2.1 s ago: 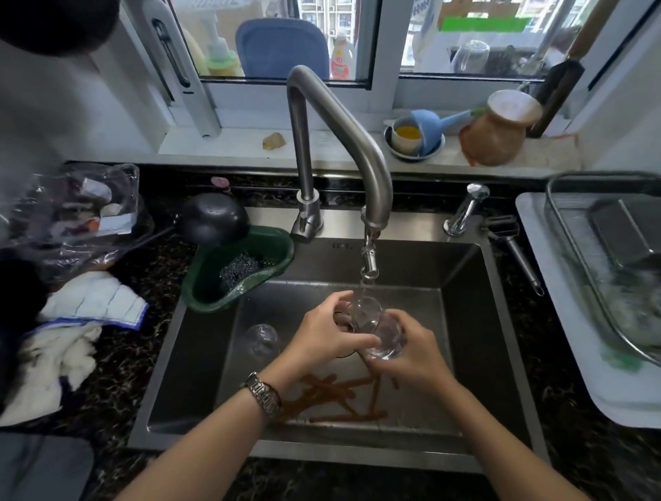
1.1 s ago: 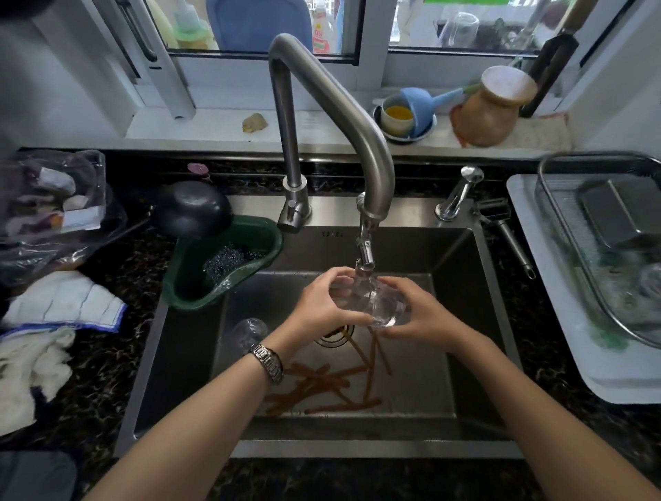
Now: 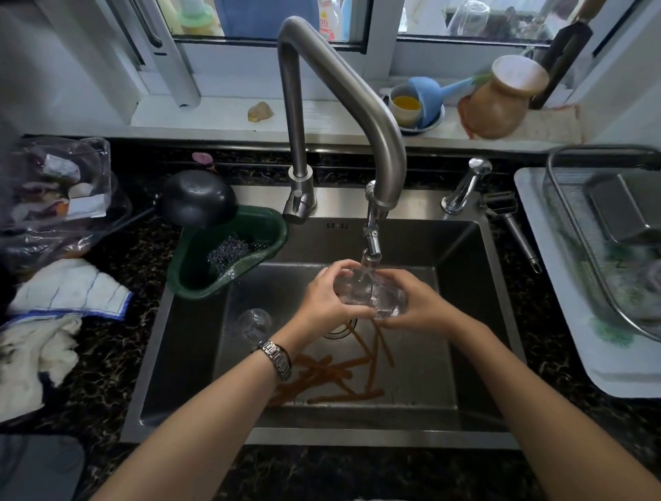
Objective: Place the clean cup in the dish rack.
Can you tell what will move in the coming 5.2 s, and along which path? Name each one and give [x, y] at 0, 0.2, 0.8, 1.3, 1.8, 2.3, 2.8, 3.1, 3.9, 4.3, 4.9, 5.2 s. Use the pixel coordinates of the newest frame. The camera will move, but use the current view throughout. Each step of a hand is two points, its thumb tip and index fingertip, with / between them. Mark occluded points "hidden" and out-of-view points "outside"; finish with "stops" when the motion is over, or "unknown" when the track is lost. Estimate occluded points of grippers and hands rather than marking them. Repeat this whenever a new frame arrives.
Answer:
clear glass cup: [372, 292] [371, 295] [370, 292] [370, 290] [370, 308] [376, 318] [366, 304] [366, 292] [364, 288] [364, 293] [363, 294] [363, 288]
left hand: [376, 310]/[363, 264] [375, 318]/[365, 267] [377, 299]/[351, 269] [370, 309]/[357, 264] [357, 331]/[351, 281] [350, 338]/[339, 290] [355, 308]/[347, 278] [353, 301]/[345, 268] [353, 310]/[348, 260] [355, 303]/[350, 268] [355, 317]/[349, 269] [356, 313]/[347, 255]
right hand: [375, 320]/[374, 270] [373, 324]/[373, 275] [365, 314]/[379, 274] [374, 318]/[370, 273] [371, 333]/[375, 286] [377, 339]/[378, 288] [364, 330]/[371, 280] [358, 319]/[365, 272] [372, 303]/[373, 268] [371, 317]/[373, 273] [373, 301]/[373, 270] [372, 308]/[374, 271]

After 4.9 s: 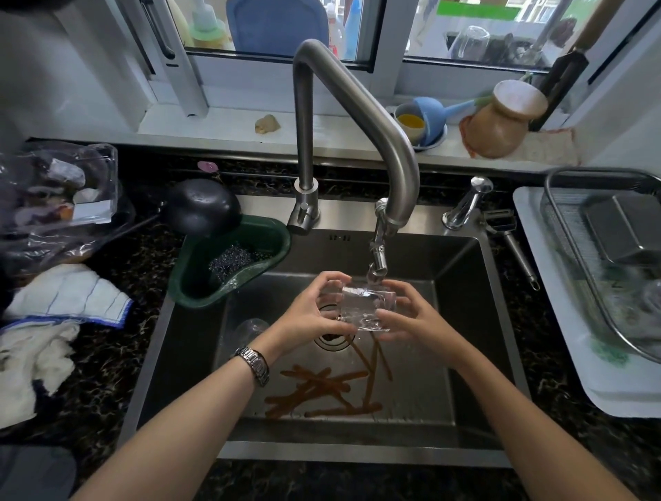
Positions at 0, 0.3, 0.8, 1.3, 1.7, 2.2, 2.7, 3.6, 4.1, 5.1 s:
clear glass cup: [367, 308] [366, 302] [366, 301] [363, 303] [361, 301] [398, 313] [427, 324] [479, 374] [574, 313] [618, 251]
left hand: [359, 330]/[353, 282] [359, 327]/[351, 268] [358, 316]/[351, 277] [355, 327]/[348, 282] [359, 324]/[351, 275] [330, 350]/[320, 304] [345, 352]/[338, 319] [405, 370]/[414, 333] [484, 320]/[478, 293] [524, 265]/[517, 244]
right hand: [377, 315]/[376, 283] [376, 322]/[378, 285] [372, 324]/[379, 276] [374, 310]/[373, 282] [377, 300]/[374, 285] [398, 324]/[406, 289] [416, 342]/[421, 297] [462, 391]/[487, 349] [564, 326]/[579, 283] [600, 265]/[612, 234]

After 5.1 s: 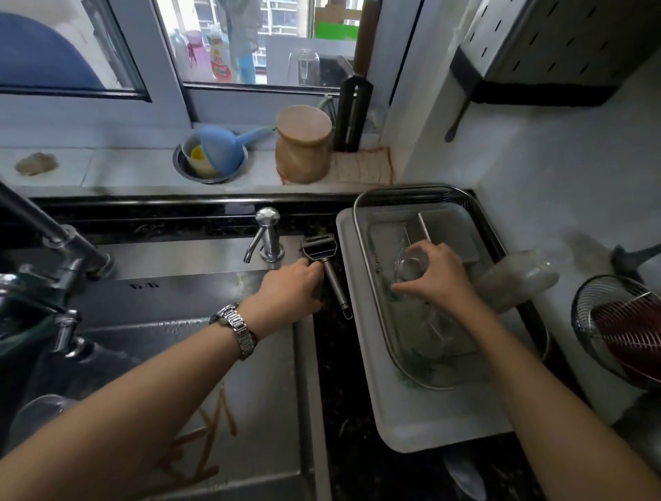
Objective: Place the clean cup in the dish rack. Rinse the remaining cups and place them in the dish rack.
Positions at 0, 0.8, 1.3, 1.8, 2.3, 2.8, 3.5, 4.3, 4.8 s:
clear glass cup: [43, 421] [43, 421] [43, 421] [43, 421] [43, 421] [42, 418] [49, 414] [76, 437] [139, 411]
left hand: [321, 297]/[317, 274] [287, 311]/[282, 285] [201, 398]/[202, 365] outside outside [39, 441]/[33, 385] [44, 447]/[47, 400] [63, 462]/[63, 407] [125, 435]/[111, 388]
right hand: [393, 288]/[405, 254] [380, 283]/[400, 239] [269, 378]/[281, 324] [89, 482]/[112, 424] [33, 481]/[50, 425] [39, 447]/[67, 397] [53, 456]/[84, 417] [31, 497]/[91, 415] [128, 447]/[149, 392]

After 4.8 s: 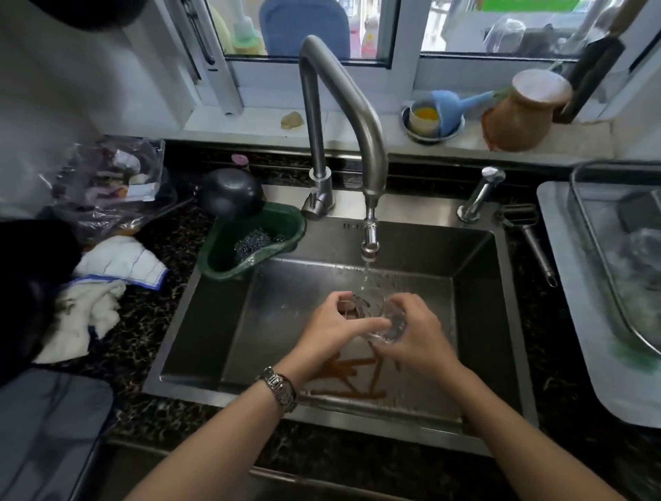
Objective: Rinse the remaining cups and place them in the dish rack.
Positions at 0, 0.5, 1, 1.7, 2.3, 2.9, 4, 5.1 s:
clear glass cup: [376, 316] [377, 294] [374, 287] [376, 285] [374, 286] [374, 287] [376, 288] [387, 306]
left hand: [389, 324]/[356, 294] [390, 293]/[360, 276] [374, 293]/[357, 264] [378, 287]/[359, 254] [375, 294]/[363, 258] [381, 297]/[364, 250] [375, 304]/[368, 258] [351, 321]/[348, 274]
right hand: [370, 340]/[383, 303] [367, 312]/[391, 282] [366, 310]/[380, 267] [365, 309]/[382, 270] [370, 314]/[382, 269] [370, 312]/[381, 273] [384, 314]/[382, 276] [391, 326]/[391, 285]

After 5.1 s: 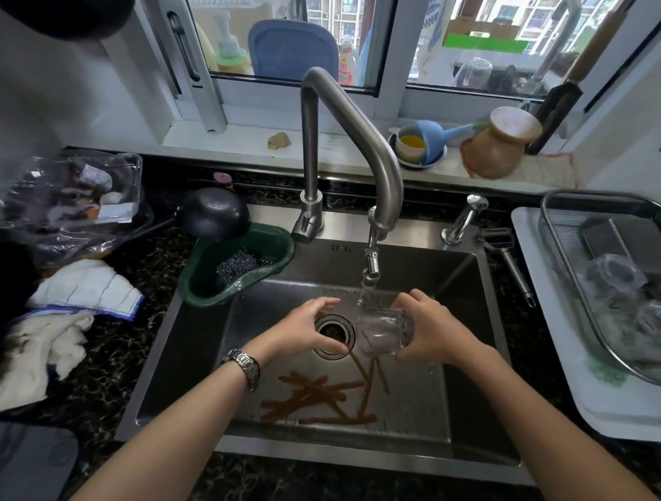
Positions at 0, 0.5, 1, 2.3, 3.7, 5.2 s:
clear glass cup: [383, 331] [371, 307] [369, 308] [360, 314] [356, 307] [443, 379]
left hand: [349, 348]/[342, 298] [363, 307]/[352, 278] [359, 321]/[350, 284] [351, 323]/[345, 291] [347, 317]/[342, 284] [338, 376]/[334, 344]
right hand: [389, 352]/[387, 310] [368, 331]/[375, 290] [367, 329]/[377, 279] [369, 319]/[371, 290] [366, 318]/[370, 282] [433, 396]/[441, 342]

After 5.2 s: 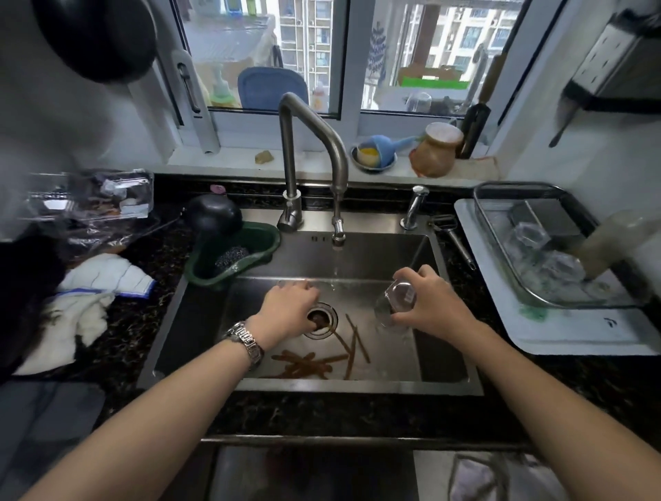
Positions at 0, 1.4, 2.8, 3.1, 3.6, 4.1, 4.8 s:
clear glass cup: [396, 304] [367, 285] [413, 308] [427, 292] [467, 261] [529, 187] [510, 201]
left hand: [319, 317]/[314, 295] [288, 207]/[289, 203] [355, 307]/[355, 287] [377, 291]/[374, 274] [414, 265]/[412, 252] [462, 219]/[458, 206] [465, 211]/[461, 201]
right hand: [388, 316]/[392, 279] [355, 293]/[375, 266] [400, 321]/[417, 283] [413, 303]/[431, 268] [457, 265]/[472, 234] [515, 194]/[532, 171] [500, 209]/[508, 188]

